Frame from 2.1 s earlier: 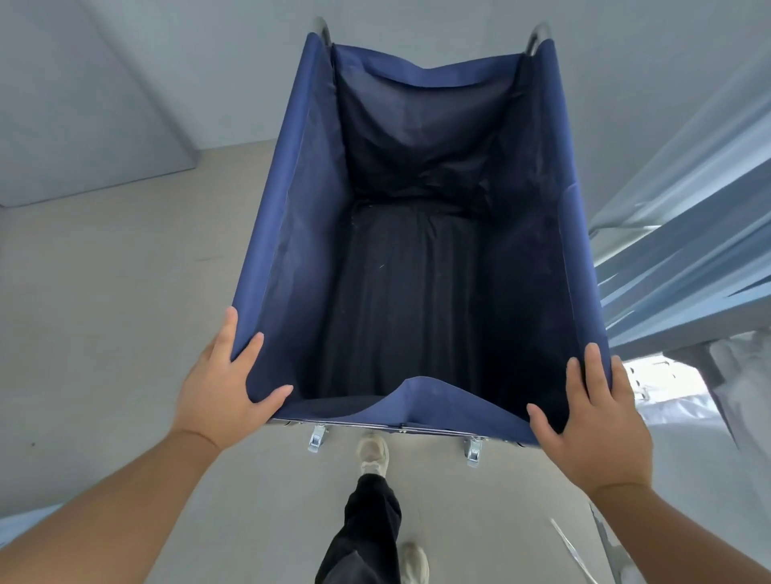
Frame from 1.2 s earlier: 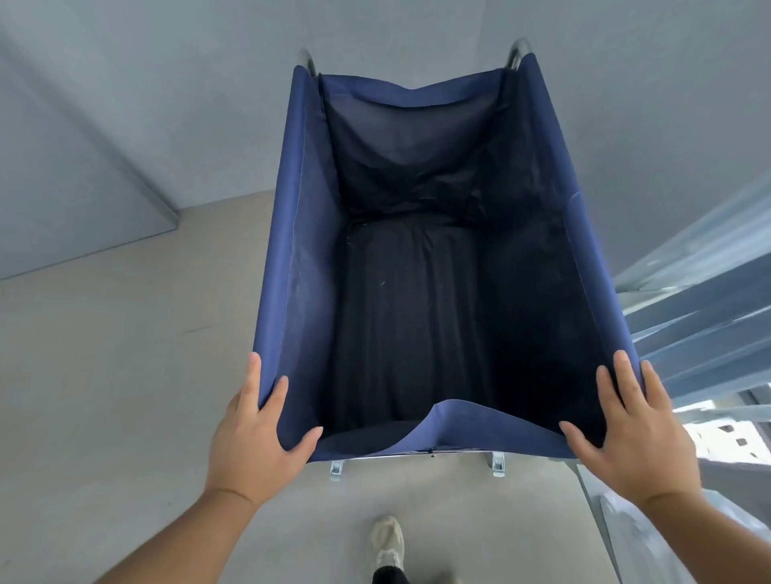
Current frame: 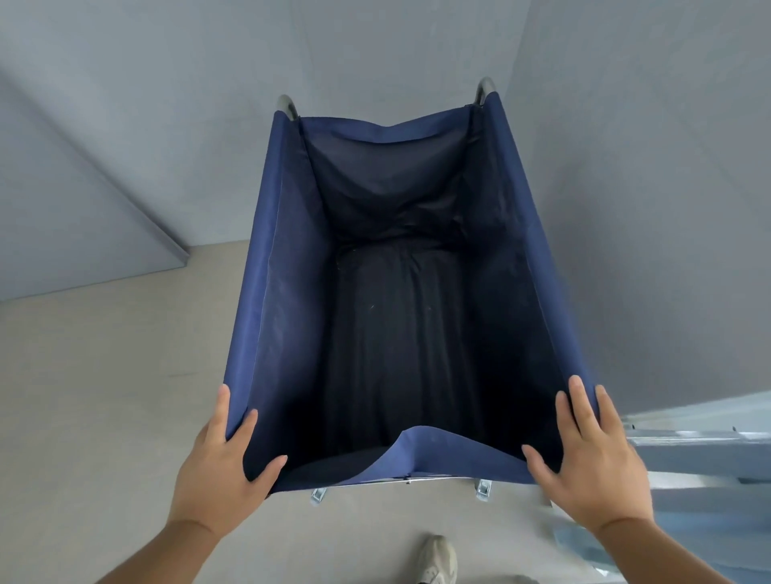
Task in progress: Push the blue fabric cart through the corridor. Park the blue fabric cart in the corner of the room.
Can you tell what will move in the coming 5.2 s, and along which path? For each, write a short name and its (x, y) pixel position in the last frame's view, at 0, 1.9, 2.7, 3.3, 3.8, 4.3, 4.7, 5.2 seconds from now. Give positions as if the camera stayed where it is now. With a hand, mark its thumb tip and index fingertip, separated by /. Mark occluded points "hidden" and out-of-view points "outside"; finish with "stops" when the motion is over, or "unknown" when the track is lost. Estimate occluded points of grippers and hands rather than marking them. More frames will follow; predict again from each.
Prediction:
blue fabric cart: (400, 301) (436, 215) (434, 182) (449, 188) (442, 183) (482, 166) (501, 168) (503, 177)
left hand: (280, 457)/(254, 423) (342, 337)/(297, 306) (353, 310)/(316, 273) (369, 309)/(330, 277) (506, 266)/(501, 219) (585, 244)/(606, 212) (591, 249)/(618, 211) (598, 264)/(622, 226)
right hand: (528, 444)/(563, 407) (561, 340)/(586, 320) (555, 292)/(581, 267) (569, 289)/(591, 269) (555, 300)/(604, 268) (553, 288)/(610, 277) (573, 290)/(627, 278) (574, 303)/(630, 292)

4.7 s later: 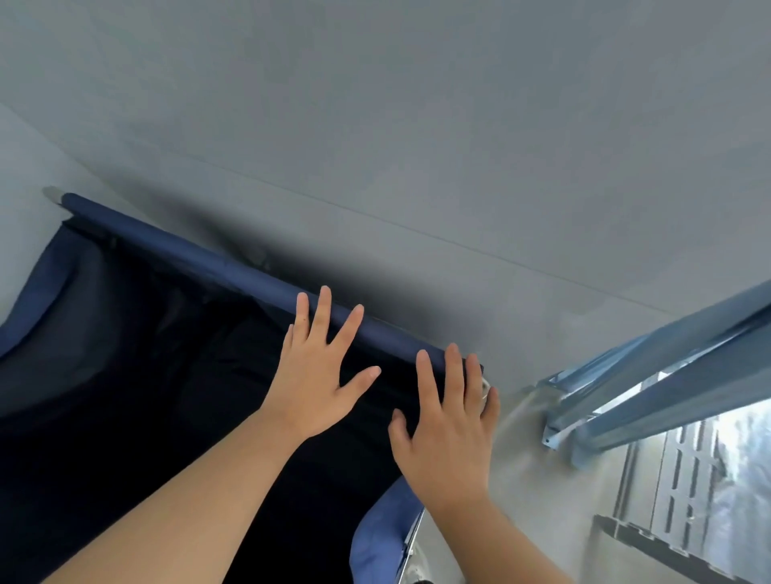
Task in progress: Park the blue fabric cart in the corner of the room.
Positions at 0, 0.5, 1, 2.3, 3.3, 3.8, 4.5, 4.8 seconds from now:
blue fabric cart: (193, 409) (208, 419) (195, 416) (171, 497) (167, 519) (166, 522) (171, 533) (163, 526)
left hand: (375, 366)/(355, 303) (397, 375)/(372, 311) (382, 371)/(358, 306) outside outside outside outside outside
right hand: (406, 411)/(430, 355) (421, 428)/(445, 366) (406, 424)/(429, 360) (407, 395)/(386, 331) (412, 402)/(391, 344) (409, 400)/(390, 342) (401, 407)/(386, 341) (399, 399)/(384, 333)

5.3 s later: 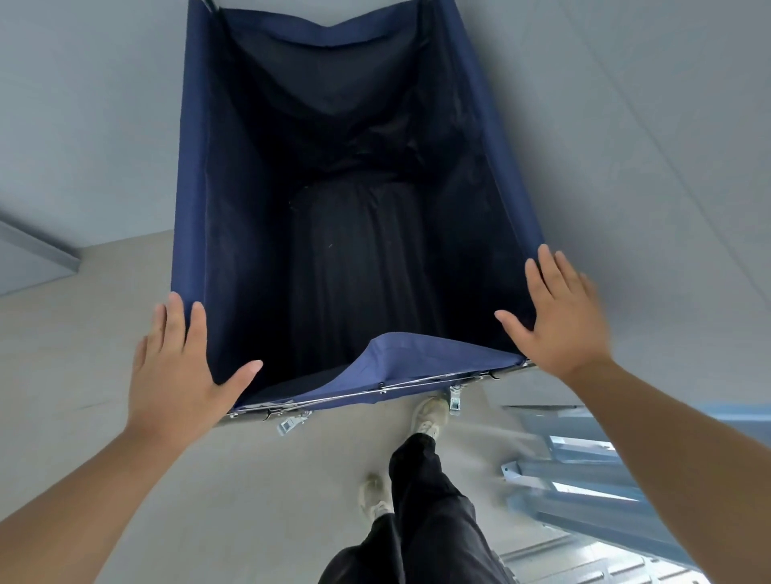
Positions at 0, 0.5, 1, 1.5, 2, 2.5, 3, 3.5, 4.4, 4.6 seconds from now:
blue fabric cart: (349, 202) (346, 204) (348, 197) (354, 187) (353, 195) (352, 208) (345, 211) (353, 214) stops
left hand: (252, 358)/(191, 311) (254, 361)/(205, 313) (254, 356)/(206, 317) (259, 352)/(209, 316) (255, 356)/(208, 315) (253, 353)/(212, 307) (254, 354)/(208, 311) stops
right hand: (505, 305)/(535, 262) (506, 311)/(529, 266) (505, 310)/(527, 269) (508, 311)/(529, 275) (507, 312)/(528, 273) (501, 307)/(539, 263) (501, 304)/(532, 262) (502, 302)/(533, 262) (499, 306)/(533, 263) (454, 331)/(492, 286)

